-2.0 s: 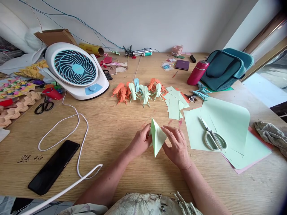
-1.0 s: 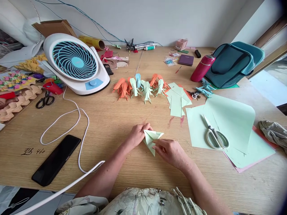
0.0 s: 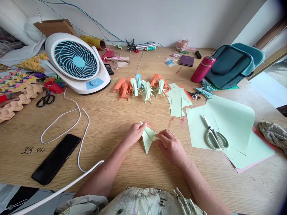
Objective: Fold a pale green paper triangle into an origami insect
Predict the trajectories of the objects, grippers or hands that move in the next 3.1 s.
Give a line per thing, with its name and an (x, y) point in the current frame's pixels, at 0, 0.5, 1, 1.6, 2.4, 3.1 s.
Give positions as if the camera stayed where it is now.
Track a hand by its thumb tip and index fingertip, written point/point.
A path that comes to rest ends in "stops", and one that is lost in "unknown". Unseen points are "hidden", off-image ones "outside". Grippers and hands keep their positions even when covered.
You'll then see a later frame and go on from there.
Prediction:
right hand: (158, 140)/(154, 137) (156, 142)/(151, 135) (155, 145)/(152, 139) (156, 145)/(153, 143) (156, 148)/(154, 145) (158, 152)/(153, 147)

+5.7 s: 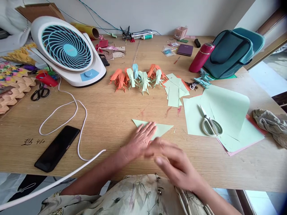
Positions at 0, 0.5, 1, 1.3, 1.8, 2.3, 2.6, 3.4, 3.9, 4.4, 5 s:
pale green folded paper triangle: (154, 129) (153, 129) (152, 128) (149, 128) (149, 127) (150, 129) (150, 132) (148, 133) (150, 132) stops
left hand: (153, 140)/(158, 128) (153, 141)/(155, 126) (154, 140)/(154, 125) (153, 139)/(153, 124) (154, 140)/(153, 125) (155, 143)/(153, 127) (152, 145)/(151, 128) (146, 140)/(143, 125) (152, 146)/(150, 129) (150, 145)/(152, 130) (150, 144)/(152, 130)
right hand: (155, 150)/(144, 140) (152, 139)/(155, 125) (165, 143)/(172, 129) (173, 140)/(180, 126) (169, 123)/(172, 111) (159, 134)/(158, 120) (148, 144)/(150, 127) (154, 138)/(160, 123) stops

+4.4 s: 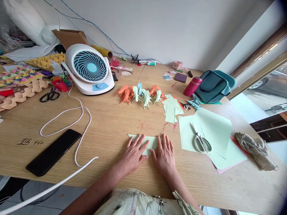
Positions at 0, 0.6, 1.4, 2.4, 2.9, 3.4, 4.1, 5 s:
left hand: (148, 156)/(150, 141) (147, 155)/(150, 142) (149, 158)/(150, 142) (153, 151)/(152, 142) (152, 151)/(151, 142) (150, 151)/(151, 142) (151, 151)/(152, 142) (152, 152)/(152, 143)

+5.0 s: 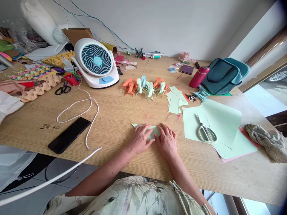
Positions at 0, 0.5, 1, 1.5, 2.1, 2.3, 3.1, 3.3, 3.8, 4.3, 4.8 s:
pale green folded paper triangle: (152, 132) (152, 131) (152, 131) (152, 131) (152, 132) (153, 132) (153, 138) stops
left hand: (154, 139)/(154, 131) (154, 139)/(154, 131) (153, 139)/(154, 131) (153, 139)/(154, 131) (153, 139)/(154, 131) (151, 139)/(154, 131) (152, 145)/(154, 137) (153, 145)/(154, 136) (151, 144)/(154, 135) (151, 146)/(153, 136) (149, 144)/(153, 136)
right hand: (156, 134)/(157, 127) (156, 134)/(157, 127) (156, 134)/(157, 126) (156, 134)/(157, 126) (156, 134)/(157, 126) (157, 135)/(157, 127) (166, 135)/(168, 135) (168, 134)/(169, 132) (166, 135)/(167, 132) (163, 138)/(164, 135) (161, 141)/(157, 136)

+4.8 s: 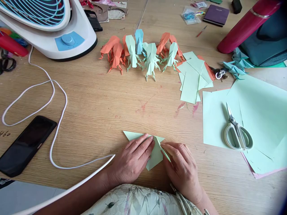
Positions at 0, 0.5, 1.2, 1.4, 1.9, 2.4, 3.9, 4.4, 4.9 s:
left hand: (148, 156)/(155, 143) (148, 157)/(156, 145) (146, 147)/(154, 140) (147, 146)/(155, 139) (148, 145)/(154, 140) (149, 145)/(154, 140) (155, 130)/(153, 121) (158, 139)/(161, 128) (156, 137)/(160, 135)
right hand: (168, 153)/(161, 147) (170, 145)/(171, 140) (177, 146)/(178, 141) (176, 146)/(179, 139) (170, 148)/(172, 142) (169, 154)/(163, 145) (165, 157)/(160, 145) (168, 153)/(161, 142) (171, 151)/(160, 139)

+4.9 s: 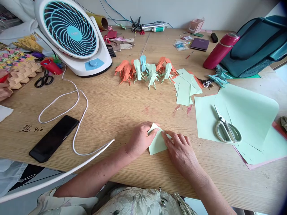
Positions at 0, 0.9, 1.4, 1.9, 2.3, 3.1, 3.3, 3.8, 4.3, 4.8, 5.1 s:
pale green folded paper triangle: (157, 140) (160, 143) (162, 142) (162, 141) (162, 141) (165, 140) (164, 140) (165, 140) (164, 141) (164, 141) (166, 139)
left hand: (158, 129)/(160, 128) (153, 142)/(160, 140) (152, 143)/(160, 142) (153, 147)/(160, 147) (153, 147)/(160, 146) (153, 146)/(160, 147) (153, 146)/(160, 148) (152, 147)/(160, 148) (151, 147)/(159, 144) stops
right hand: (171, 144)/(161, 134) (171, 142)/(162, 132) (171, 140)/(163, 133) (171, 139)/(164, 132) (172, 140)/(164, 133) (171, 171)/(162, 162) (171, 171)/(162, 163) (164, 169)/(156, 157) stops

